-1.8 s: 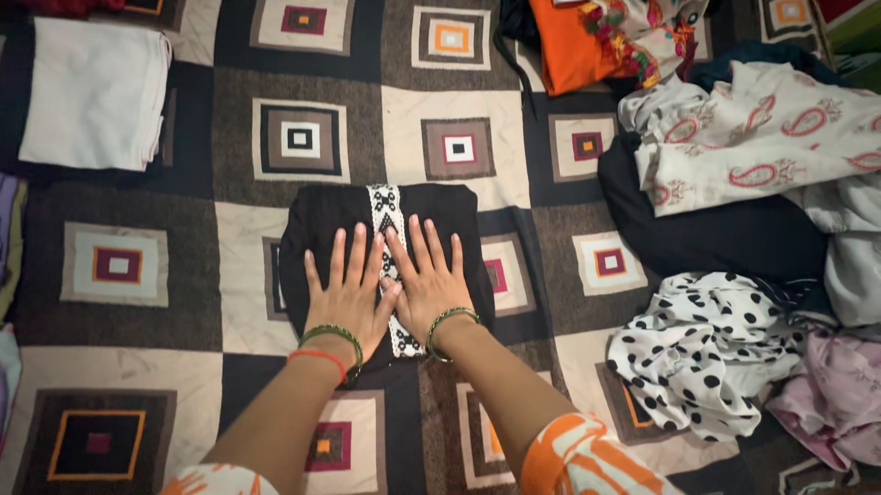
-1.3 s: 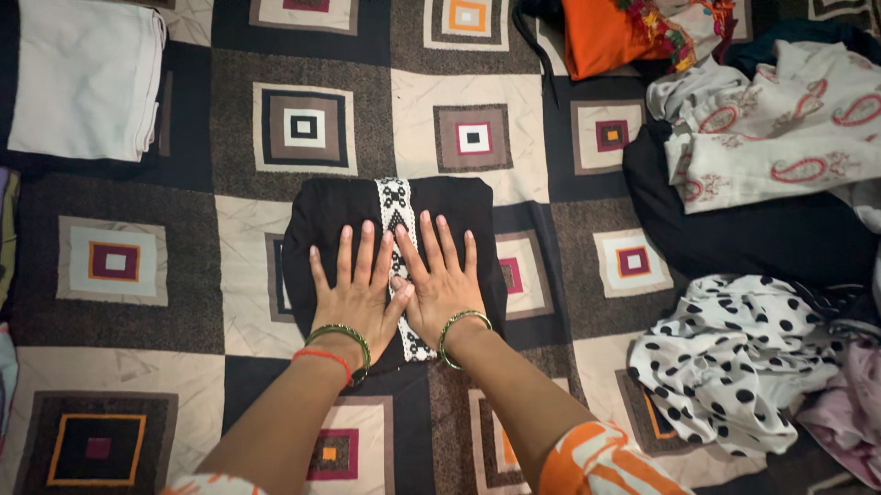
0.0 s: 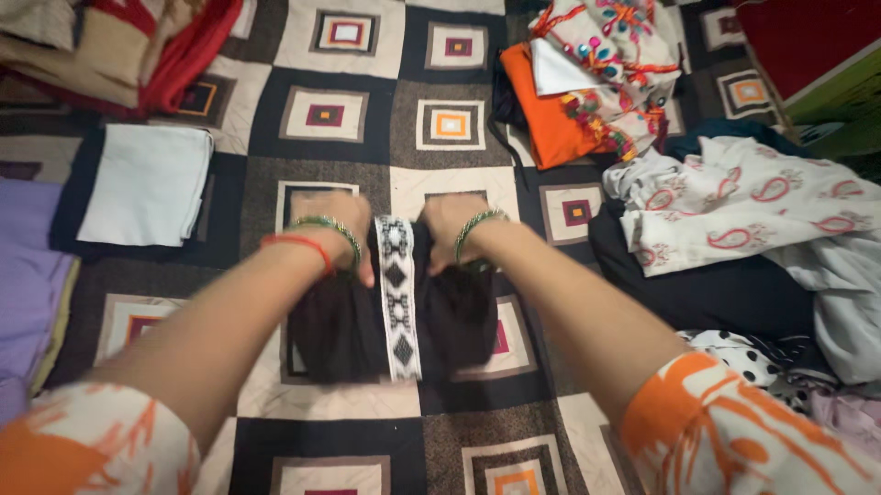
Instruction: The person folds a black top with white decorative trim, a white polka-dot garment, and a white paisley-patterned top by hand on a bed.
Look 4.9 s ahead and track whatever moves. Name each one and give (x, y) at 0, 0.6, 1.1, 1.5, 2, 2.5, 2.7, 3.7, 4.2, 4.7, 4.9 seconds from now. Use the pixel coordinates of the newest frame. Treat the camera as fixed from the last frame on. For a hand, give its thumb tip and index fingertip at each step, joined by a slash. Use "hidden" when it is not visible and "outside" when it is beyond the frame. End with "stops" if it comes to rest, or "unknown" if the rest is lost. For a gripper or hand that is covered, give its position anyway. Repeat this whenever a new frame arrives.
black top with white trim: (394, 300) (391, 333) (395, 331) (401, 345) (407, 336) (407, 335) (409, 338) (396, 338) (396, 338) (401, 339) (407, 330)
left hand: (368, 285)/(350, 230) (347, 406)/(373, 370) (331, 325)/(316, 316) (358, 293)/(356, 313) (360, 295)/(328, 286) (324, 277)/(322, 274) (336, 285)/(333, 295) (401, 347)/(385, 297) (402, 348)/(385, 295) (366, 347)/(274, 335) (373, 335)/(336, 329)
right hand: (438, 275)/(440, 236) (444, 398)/(424, 368) (454, 315)/(468, 293) (438, 312)/(458, 309) (461, 308)/(485, 287) (473, 297)/(470, 295) (469, 302)/(496, 288) (409, 348)/(413, 300) (408, 346)/(413, 297) (458, 339)/(529, 313) (462, 335)/(480, 327)

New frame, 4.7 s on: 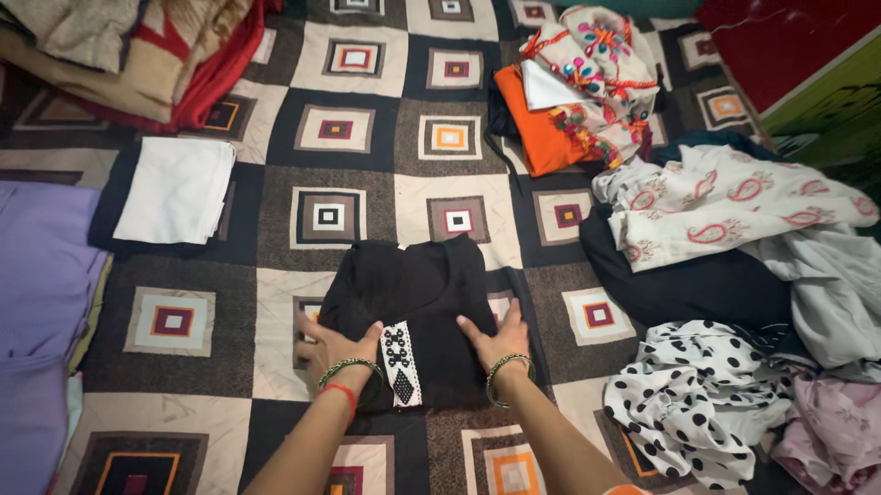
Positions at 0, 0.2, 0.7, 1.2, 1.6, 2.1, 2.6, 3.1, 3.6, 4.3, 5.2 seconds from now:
black top with white trim: (407, 323) (413, 317) (332, 281) (104, 250) outside outside (12, 266) (12, 266) (12, 266) (12, 266) hidden
left hand: (377, 329)/(296, 318) (383, 320)/(349, 317) (276, 275)/(234, 250) outside outside outside outside outside outside (267, 221)/(228, 154) (494, 239)/(482, 170)
right hand: (458, 323)/(521, 302) (462, 318)/(478, 316) (374, 291)/(378, 279) (134, 249)/(162, 237) (9, 247)/(41, 237) outside outside outside (32, 329)/(28, 274) unknown

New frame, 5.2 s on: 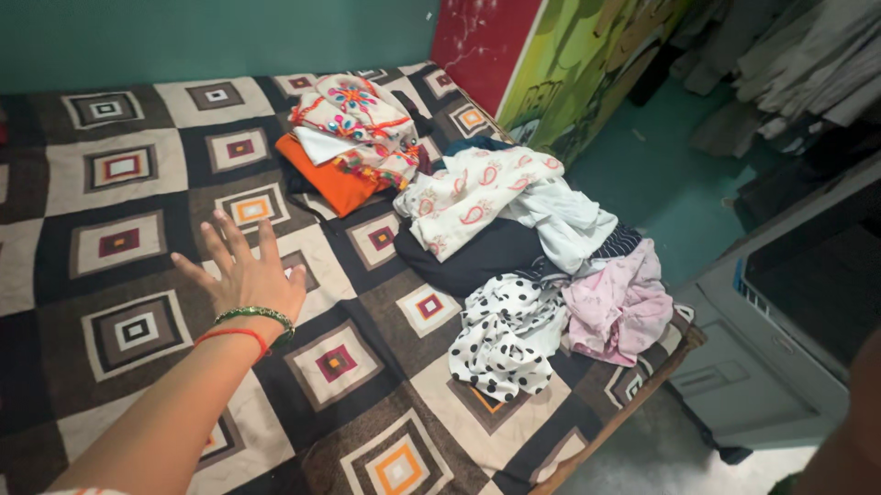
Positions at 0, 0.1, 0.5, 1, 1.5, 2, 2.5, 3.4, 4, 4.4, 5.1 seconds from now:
white polka-dot top: (505, 334) (505, 334) (505, 334) (505, 334) (510, 327) (506, 328) (476, 273) outside outside outside outside
left hand: (298, 271)/(259, 219) (313, 262)/(276, 211) (405, 262)/(363, 230) (493, 316)/(457, 278) (489, 339)/(488, 331) (477, 348)/(469, 340) (452, 273)/(425, 231) outside outside outside unknown

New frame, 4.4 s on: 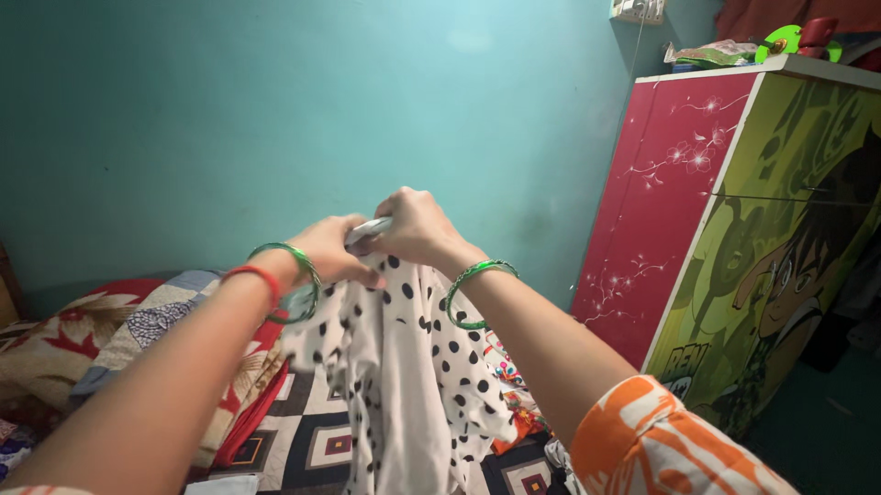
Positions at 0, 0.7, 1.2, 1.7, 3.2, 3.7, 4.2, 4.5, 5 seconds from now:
white polka-dot top: (399, 371) (334, 346) (388, 350) (379, 385) outside outside outside outside outside
left hand: (374, 275)/(373, 236) (315, 217)/(299, 208) (261, 280)/(248, 265) (267, 324)/(261, 313) outside outside outside outside outside/(355, 479)
right hand: (361, 247)/(379, 227) (450, 252)/(432, 270) (492, 254)/(495, 254) (476, 303)/(472, 299) outside outside outside outside (412, 479)/(408, 469)

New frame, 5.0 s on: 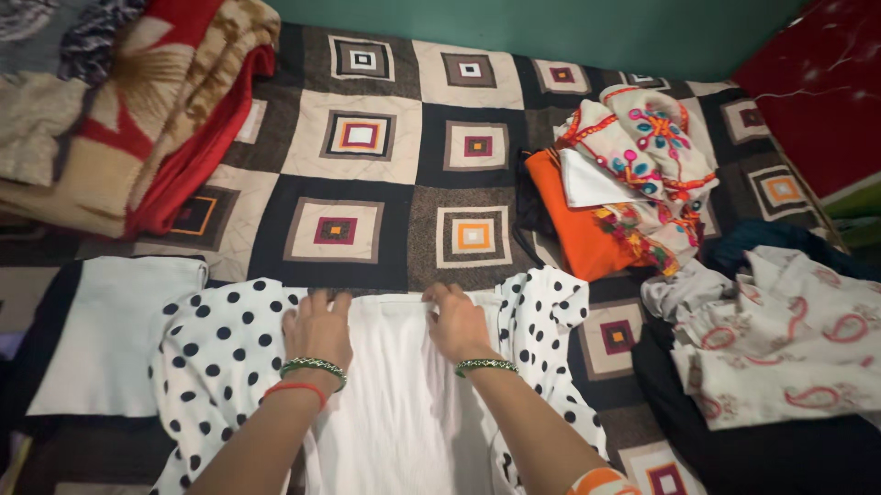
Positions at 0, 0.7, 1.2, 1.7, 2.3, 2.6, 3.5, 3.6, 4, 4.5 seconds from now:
left hand: (338, 327)/(346, 300) (318, 309)/(310, 301) (296, 319)/(265, 296) (331, 300)/(340, 287) (337, 292)/(334, 283) (333, 281)/(332, 278) (392, 339)/(391, 290) (363, 321)/(364, 278) (305, 317)/(290, 283) (348, 474)/(324, 413)
right hand: (433, 318)/(429, 303) (450, 299)/(454, 281) (493, 316)/(511, 306) (465, 292)/(462, 278) (470, 282)/(468, 276) (470, 279)/(470, 274) (496, 303)/(511, 272) (504, 296)/(510, 276) (507, 301)/(519, 280) (426, 488)/(437, 427)

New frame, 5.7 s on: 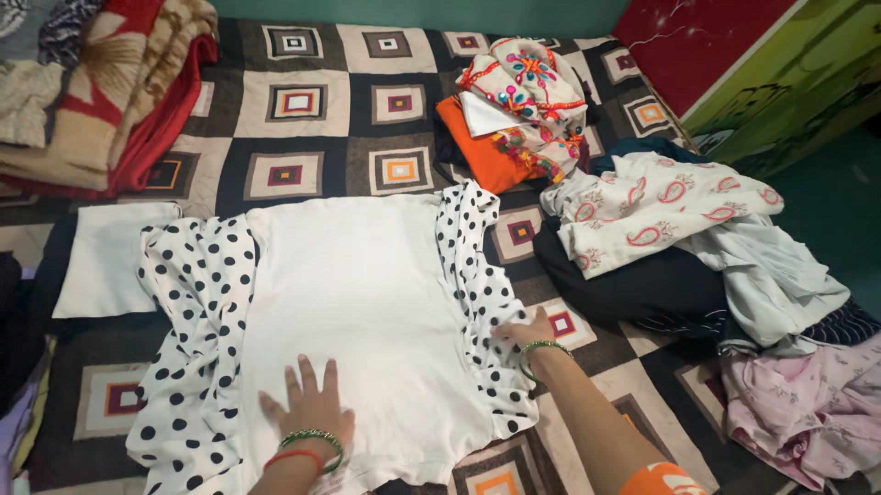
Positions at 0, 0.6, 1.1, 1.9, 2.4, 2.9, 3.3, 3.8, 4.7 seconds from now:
white polka-dot top: (351, 344) (319, 337) (319, 339) (317, 334) (320, 335) (323, 337) (323, 339) (321, 339) (317, 317)
left hand: (350, 410)/(330, 364) (428, 373)/(424, 319) (415, 404)/(414, 390) (333, 380)/(331, 362) (358, 343)/(343, 342) (318, 371)/(284, 340) (355, 360)/(343, 350) (276, 353)/(268, 364) (348, 179)/(338, 183)
right hand: (502, 330)/(539, 309) (437, 456)/(421, 439) (458, 406)/(467, 359) (466, 391)/(454, 359) (458, 405)/(458, 386) (446, 365)/(431, 340) (451, 364)/(437, 346) (460, 341)/(472, 316) (460, 363)/(461, 373)

